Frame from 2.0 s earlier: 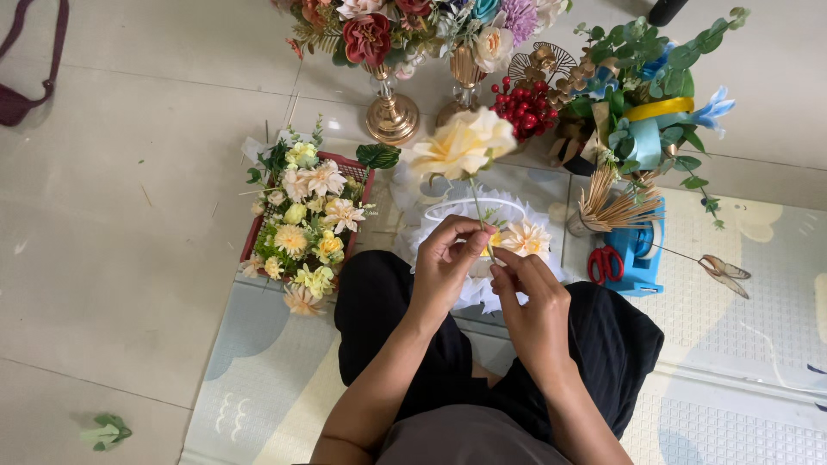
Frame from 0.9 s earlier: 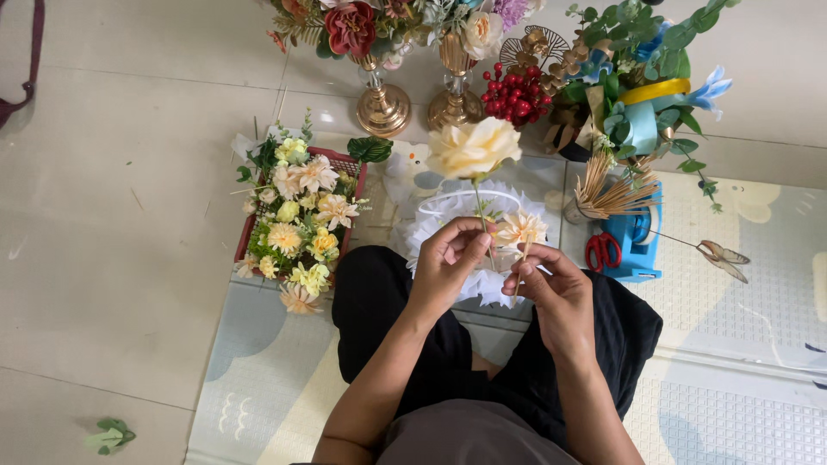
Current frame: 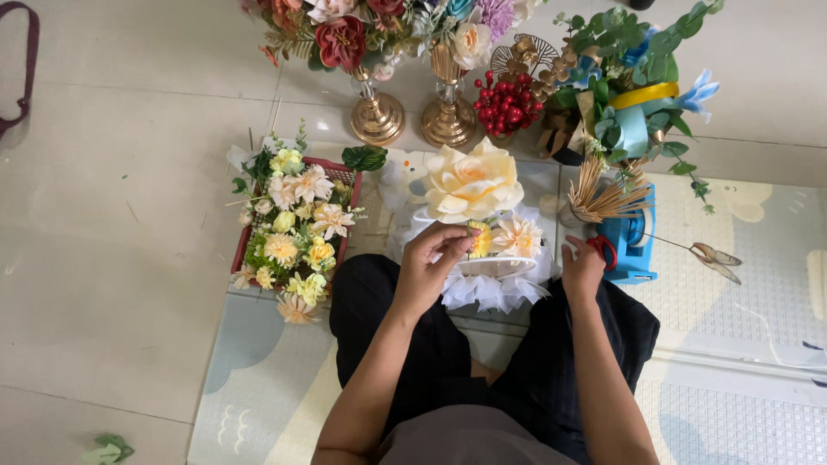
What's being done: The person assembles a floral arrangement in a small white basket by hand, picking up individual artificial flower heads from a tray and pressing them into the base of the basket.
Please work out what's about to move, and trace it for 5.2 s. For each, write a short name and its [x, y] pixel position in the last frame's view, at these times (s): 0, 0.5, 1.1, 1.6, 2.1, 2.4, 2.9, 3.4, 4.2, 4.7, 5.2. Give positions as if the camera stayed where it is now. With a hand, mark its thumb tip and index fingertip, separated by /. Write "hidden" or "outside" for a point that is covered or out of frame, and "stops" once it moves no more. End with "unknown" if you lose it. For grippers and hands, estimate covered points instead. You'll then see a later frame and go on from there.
large cream-peach rose: [473, 183] [526, 238] [603, 258] [482, 285] [478, 272] [476, 276] [475, 276] [476, 280] [471, 275] [473, 274] [478, 276]
white tulle basket with handles: [483, 256] [465, 248] [474, 254] [474, 255] [475, 252] stops
left hand: [472, 242]/[476, 232] [488, 254]/[494, 258] [475, 259]/[479, 254] [431, 244]/[451, 247] [447, 248]/[456, 249] [441, 240]/[454, 244] [365, 249]/[376, 245] [371, 248]/[383, 245] stops
right hand: [565, 246]/[567, 237] [509, 265]/[518, 257] [532, 282]/[543, 269] [484, 288]/[488, 283] [474, 279]/[478, 278] [476, 279]/[480, 279] [476, 277]/[480, 279] [480, 278]/[485, 283] [475, 276]/[482, 280] [476, 277]/[481, 274] [508, 287]/[505, 267]

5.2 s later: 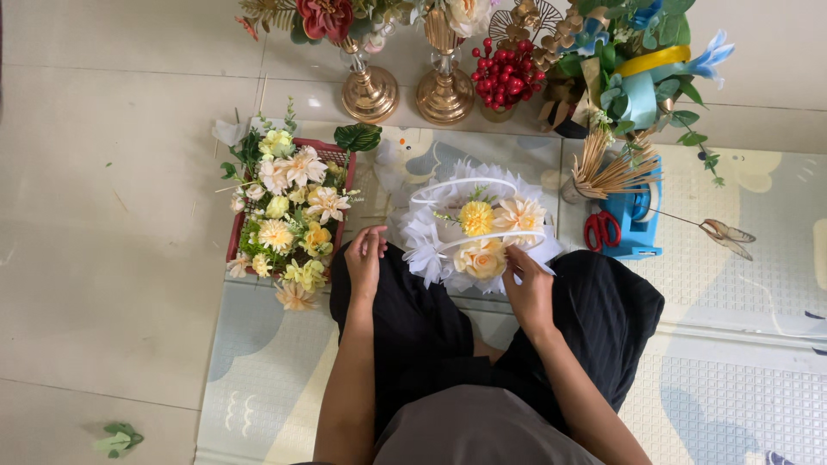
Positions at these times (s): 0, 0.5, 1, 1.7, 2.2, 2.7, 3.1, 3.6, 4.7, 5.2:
left hand: [375, 232]/[385, 228] [375, 231]/[385, 227] [375, 231]/[386, 228] [376, 232]/[385, 227] [374, 231]/[387, 229] [377, 234]/[386, 230] [377, 233]/[386, 230] [380, 234]/[388, 231] [382, 235]/[389, 231] [453, 210]/[457, 196]
right hand: [510, 267]/[507, 247] [507, 271]/[502, 266] [525, 271]/[525, 265] [490, 277]/[495, 257] [507, 268]/[505, 279] [490, 263]/[485, 271] [493, 259]/[485, 267] [488, 256]/[479, 255] [464, 243]/[472, 256] [490, 257]/[501, 241]

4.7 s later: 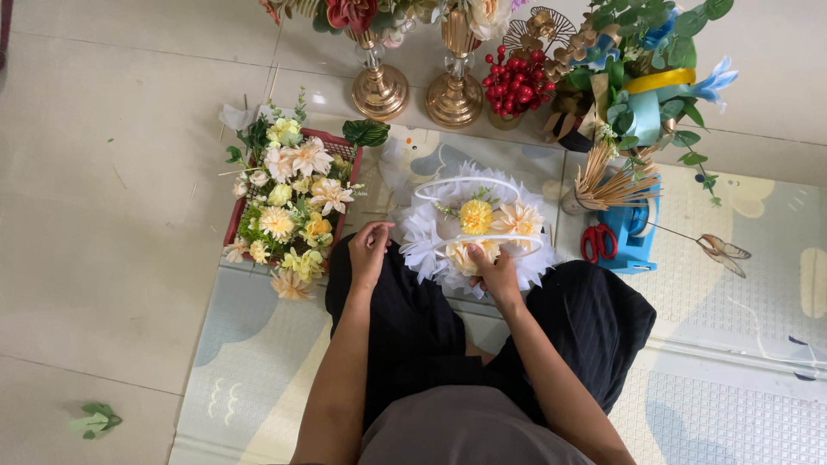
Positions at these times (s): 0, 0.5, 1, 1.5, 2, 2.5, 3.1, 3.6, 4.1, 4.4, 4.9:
left hand: [385, 228]/[392, 225] [458, 208]/[463, 195] [481, 213]/[486, 193] [477, 203]/[471, 200] [463, 222]/[470, 199] [459, 224]/[468, 200] [465, 223]/[476, 197] [469, 219]/[473, 196] [475, 219]/[476, 196] [463, 220]/[469, 195] [458, 229]/[462, 223]
right hand: [466, 241]/[473, 255] [491, 256]/[503, 242] [512, 259]/[510, 254] [569, 236]/[570, 224] [520, 245]/[517, 237] [496, 239]/[501, 226] [499, 245]/[505, 235] [505, 244]/[514, 232] [515, 246]/[522, 232] [513, 246]/[513, 240] [497, 236]/[494, 229]

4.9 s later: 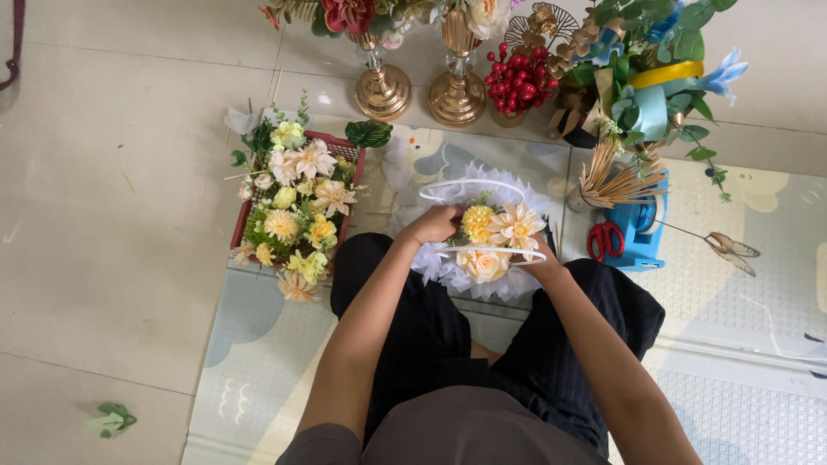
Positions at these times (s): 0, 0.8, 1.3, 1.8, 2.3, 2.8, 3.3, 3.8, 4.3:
left hand: [463, 228]/[467, 221] [480, 226]/[481, 225] [474, 231]/[478, 221] [457, 235]/[488, 210] [484, 222]/[488, 200] [470, 205]/[473, 186] [422, 220]/[433, 218] [462, 228]/[446, 236] [461, 230]/[455, 230]
right hand: [502, 234]/[500, 226] [499, 231]/[493, 220] [529, 241]/[521, 228] [519, 231]/[516, 220] [527, 223]/[519, 217] [569, 228]/[566, 220] [510, 275]/[517, 256] [490, 269]/[501, 262] [487, 266]/[514, 248]

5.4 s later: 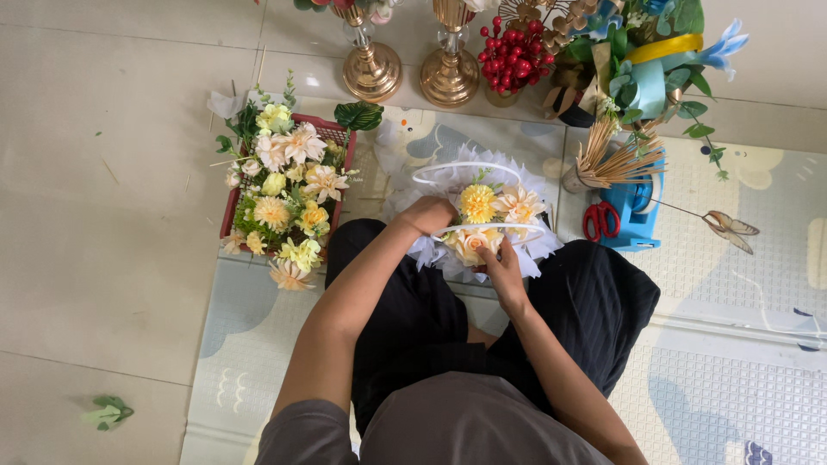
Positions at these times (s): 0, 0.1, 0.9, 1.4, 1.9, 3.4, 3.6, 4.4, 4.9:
yellow pompom flower: [478, 203] [478, 203] [483, 205] [486, 219] [484, 215] [478, 219] [480, 218] [483, 214] [485, 212]
left hand: [447, 227]/[449, 227] [449, 227]/[451, 227] [462, 182]/[480, 179] [471, 214]/[473, 204] [466, 213]/[473, 191] [471, 226]/[478, 192] [472, 229]/[479, 192] [476, 226]/[479, 195] [444, 211]/[451, 198]
right hand: [478, 245]/[486, 233] [479, 246]/[487, 234] [486, 247]/[494, 234] [492, 251]/[492, 245] [571, 220]/[566, 203] [520, 217]/[519, 216] [521, 214]/[520, 213] [533, 213]/[528, 217] [542, 211]/[538, 211]

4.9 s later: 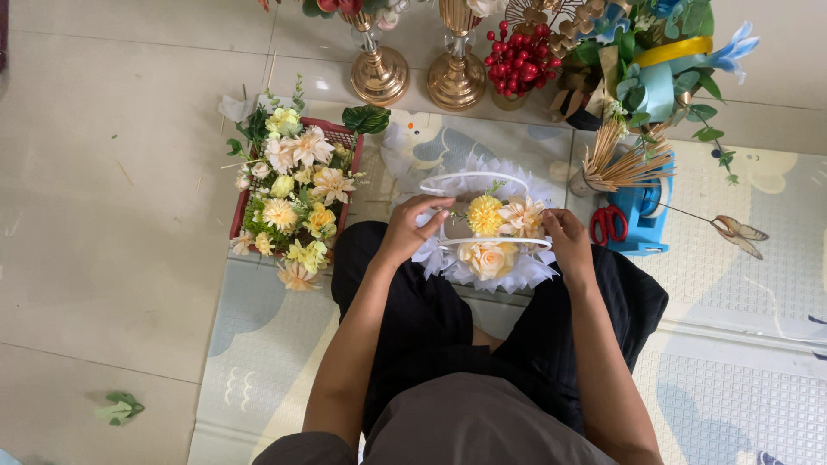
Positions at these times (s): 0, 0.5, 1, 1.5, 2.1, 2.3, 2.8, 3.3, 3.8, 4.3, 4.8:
left hand: [448, 214]/[456, 201] [412, 196]/[423, 173] [447, 199]/[461, 162] [466, 197]/[480, 159] [471, 197]/[484, 160] [474, 198]/[488, 161] [456, 192]/[475, 155] [430, 199]/[454, 162] [394, 199]/[418, 162] [330, 203]/[334, 187] [303, 168]/[309, 167]
right hand: [548, 215]/[543, 215] [547, 189]/[539, 177] [581, 209]/[547, 172] [558, 210]/[535, 178] [547, 206]/[526, 177] [543, 207]/[524, 178] [567, 202]/[540, 173] [596, 207]/[569, 176] [566, 214]/[575, 202] [589, 240]/[594, 235] [603, 250]/[604, 244]

